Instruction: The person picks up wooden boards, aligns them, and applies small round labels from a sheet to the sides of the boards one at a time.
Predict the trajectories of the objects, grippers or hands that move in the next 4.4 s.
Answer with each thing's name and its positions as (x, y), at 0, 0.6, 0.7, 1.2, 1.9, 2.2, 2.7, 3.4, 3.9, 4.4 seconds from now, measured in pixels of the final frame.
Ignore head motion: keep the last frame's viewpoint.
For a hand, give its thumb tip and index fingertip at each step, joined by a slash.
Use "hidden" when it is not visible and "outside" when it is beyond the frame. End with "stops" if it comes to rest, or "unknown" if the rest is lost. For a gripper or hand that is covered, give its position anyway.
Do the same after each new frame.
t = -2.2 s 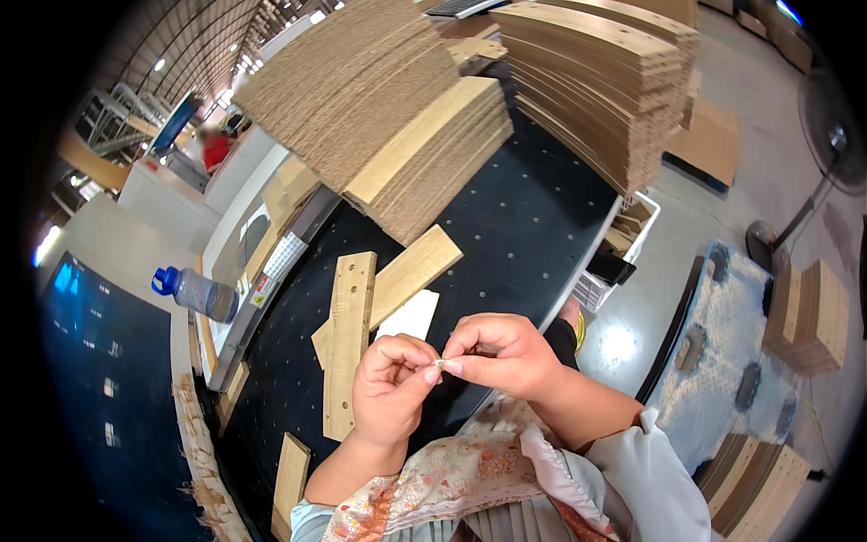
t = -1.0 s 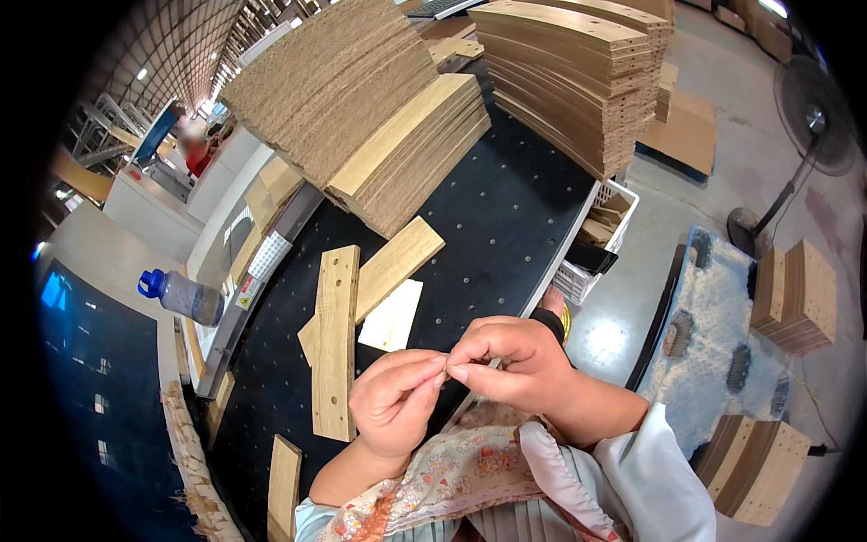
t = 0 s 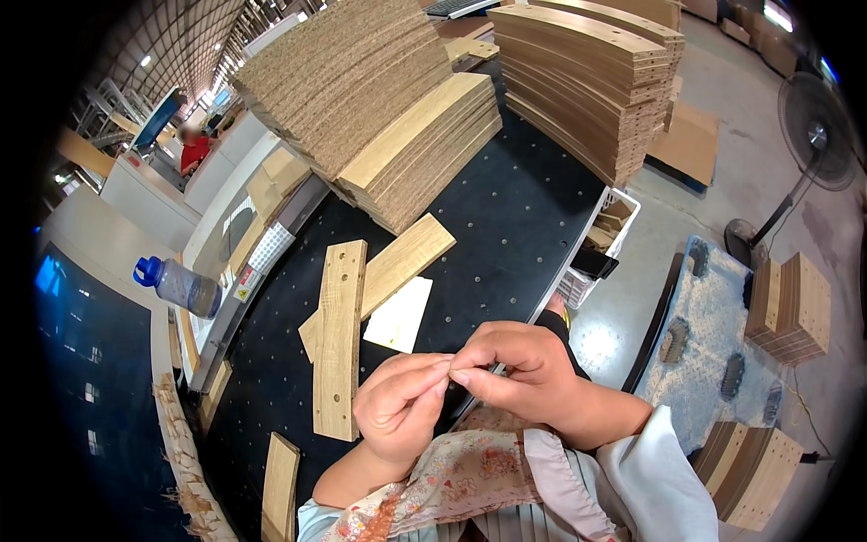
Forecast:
small round label: (448, 370) (449, 370) (450, 370) (450, 366) (452, 367) (460, 363) (466, 355) (450, 353) stops
left hand: (443, 380)/(446, 368) (441, 381)/(446, 369) (443, 382)/(447, 368) (444, 381)/(449, 363) (446, 382)/(452, 365) (450, 381)/(458, 363) (453, 375)/(460, 354) (445, 372)/(452, 351) (443, 367)/(453, 345) (445, 376)/(452, 354)
right hand: (462, 376)/(458, 368) (461, 376)/(458, 372) (462, 375)/(459, 372) (464, 371)/(458, 368) (463, 376)/(457, 373) (470, 371)/(465, 366) (474, 365)/(469, 360) (460, 358)/(457, 355) stops

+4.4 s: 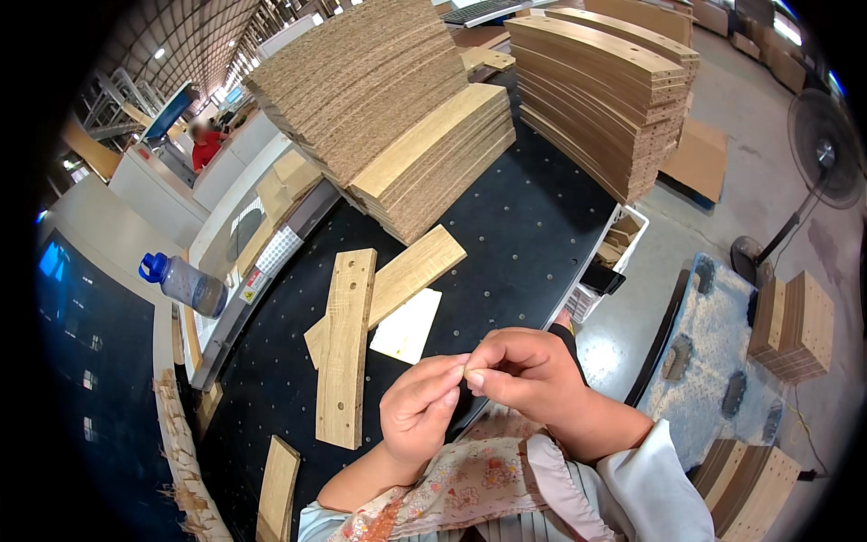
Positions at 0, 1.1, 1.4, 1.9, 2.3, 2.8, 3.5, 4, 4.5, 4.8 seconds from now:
left hand: (454, 391)/(463, 371) (450, 390)/(461, 373) (449, 391)/(461, 374) (450, 391)/(460, 375) (448, 391)/(462, 375) (449, 396)/(459, 377) (451, 393)/(458, 372) (453, 390)/(452, 373) (444, 383)/(448, 370) (443, 382)/(446, 370)

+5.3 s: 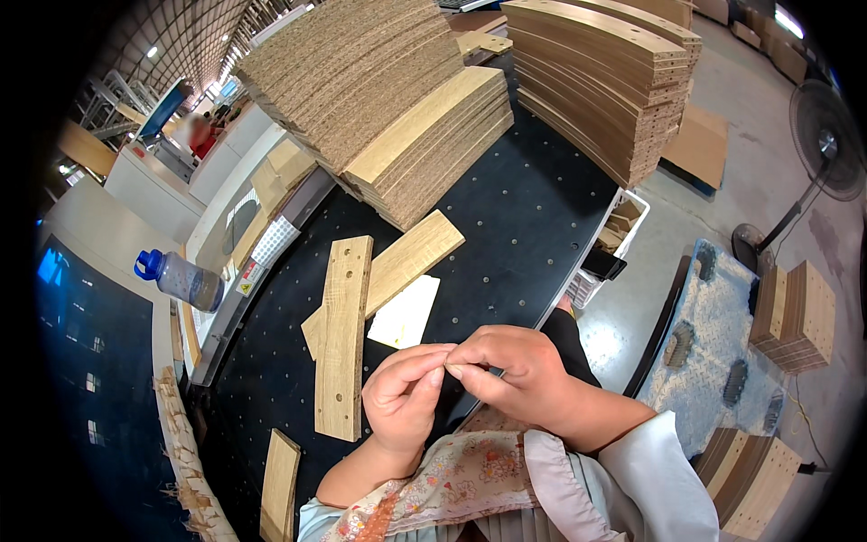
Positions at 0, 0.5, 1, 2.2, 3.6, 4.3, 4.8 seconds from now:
small round label: (446, 364) (448, 367) (449, 368) (457, 357) (437, 376) (439, 373) (493, 345)
left hand: (441, 371)/(445, 357) (444, 373)/(449, 359) (442, 372)/(449, 359) (454, 370)/(446, 355) (432, 377)/(410, 366) (423, 371)/(414, 349) (483, 353)/(486, 342)
right hand: (459, 371)/(456, 365) (461, 372)/(461, 368) (463, 373)/(461, 369) (469, 362)/(465, 361) (454, 389)/(447, 375) (450, 381)/(448, 373) (505, 353)/(502, 350)

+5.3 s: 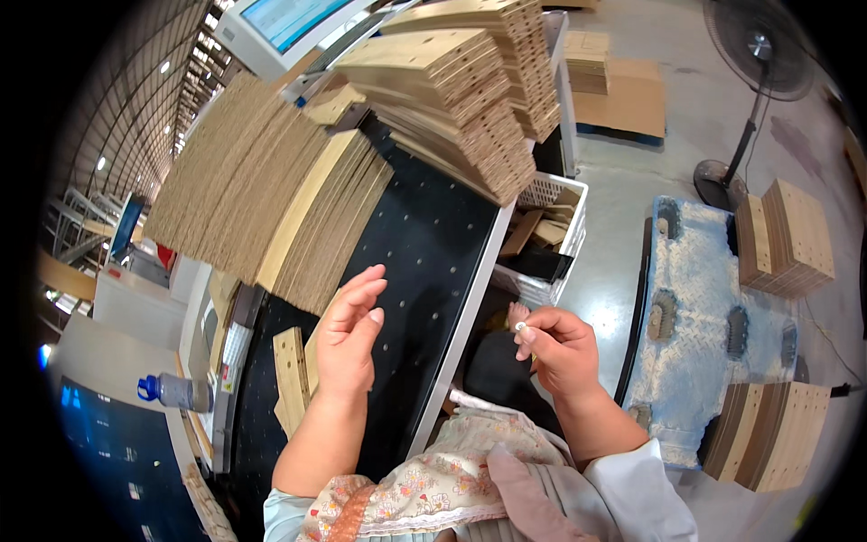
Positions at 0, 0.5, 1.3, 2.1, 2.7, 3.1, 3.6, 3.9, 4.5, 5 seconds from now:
small round label: (520, 327) (563, 292) (548, 142) (548, 131) (548, 131) (546, 133) hidden hidden hidden hidden
left hand: (380, 318)/(382, 284) (436, 58)/(421, 24) (475, 7)/(474, 10) (474, 8)/(471, 7) (475, 10)/(471, 8) (477, 11)/(473, 8) (474, 11)/(471, 10) outside (354, 433)/(336, 419) (370, 411)/(347, 399)
right hand: (525, 333)/(522, 331) (565, 300)/(564, 297) (549, 146)/(551, 148) (548, 132)/(550, 134) (549, 131)/(553, 137) (546, 129)/(543, 137) (561, 179)/(555, 187) (543, 340)/(541, 347) (487, 313)/(488, 324) (371, 319)/(373, 305)

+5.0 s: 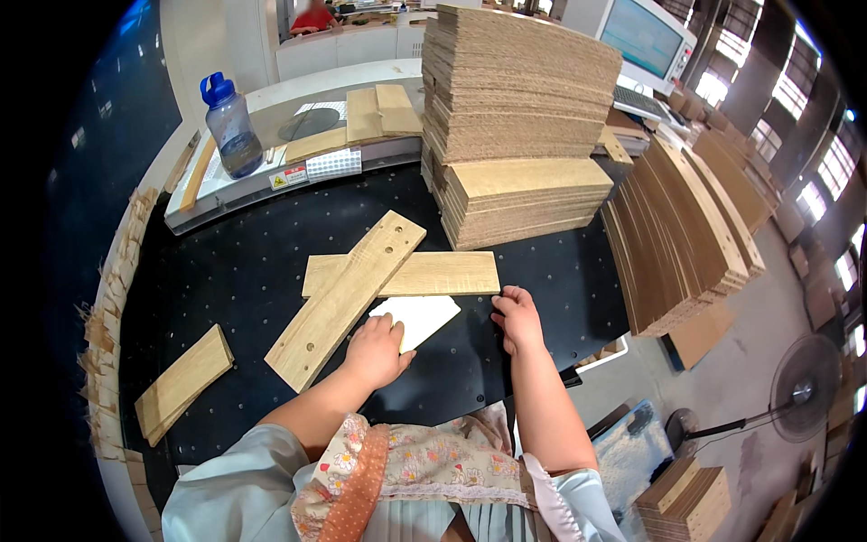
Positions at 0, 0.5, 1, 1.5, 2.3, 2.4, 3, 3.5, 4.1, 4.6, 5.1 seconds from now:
yellow and white label sheet: (415, 318) (420, 326) (440, 368) (443, 376) (581, 376) (585, 375) (593, 372) (591, 374) (612, 354) (620, 366) (628, 292)
left hand: (410, 355)/(400, 327) (417, 372)/(405, 339) (418, 408)/(419, 376) (423, 369)/(409, 326) (569, 351)/(570, 351) (573, 351)/(576, 349) (586, 353)/(588, 348) (585, 353)/(587, 349) (603, 332)/(604, 328) (608, 344)/(608, 341) (628, 267)/(625, 262)
right hand: (493, 299)/(499, 289) (505, 279)/(507, 273) (469, 335)/(475, 315) (479, 365)/(489, 357) (608, 378)/(614, 364) (610, 380)/(618, 364) (611, 378)/(618, 363) (614, 370)/(617, 368) (643, 370)/(650, 363) (639, 376)/(647, 364) (647, 374)/(656, 367)

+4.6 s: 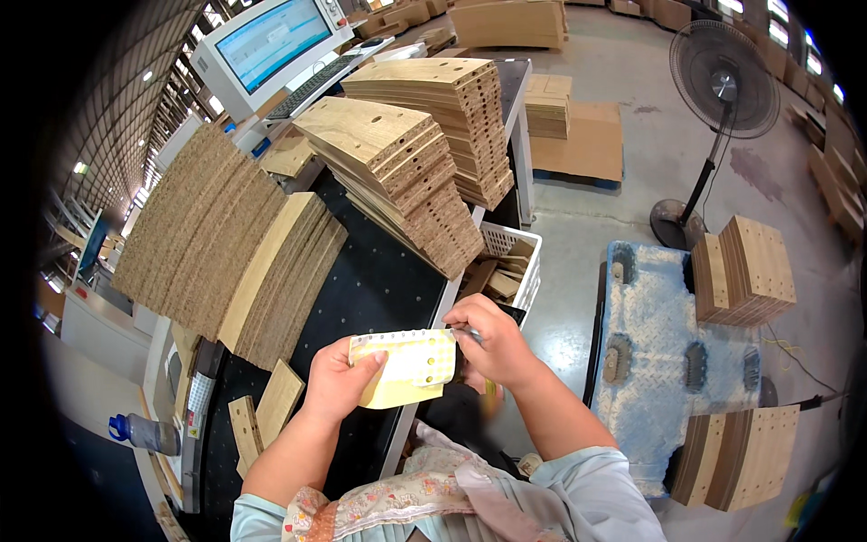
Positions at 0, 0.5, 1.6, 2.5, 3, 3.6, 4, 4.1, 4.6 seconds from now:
yellow and white label sheet: (402, 367) (339, 305) (414, 79) (374, 67) stops
small round label: (458, 327) (466, 306) (506, 191) (501, 191) (501, 187) (502, 186) (499, 182) stops
left hand: (381, 355)/(386, 348) (312, 291)/(315, 284) (393, 50)/(397, 58) (346, 46)/(352, 42) (346, 45)/(351, 45) (342, 46)/(346, 43) (338, 44)/(342, 40) (340, 43)/(344, 39) (348, 42)/(350, 38)
right hand: (462, 334)/(450, 320) (470, 321)/(474, 303) (507, 192)/(508, 192) (504, 193)/(507, 190) (502, 186)/(507, 183) (504, 187)/(513, 182) (503, 180)/(513, 174) stops

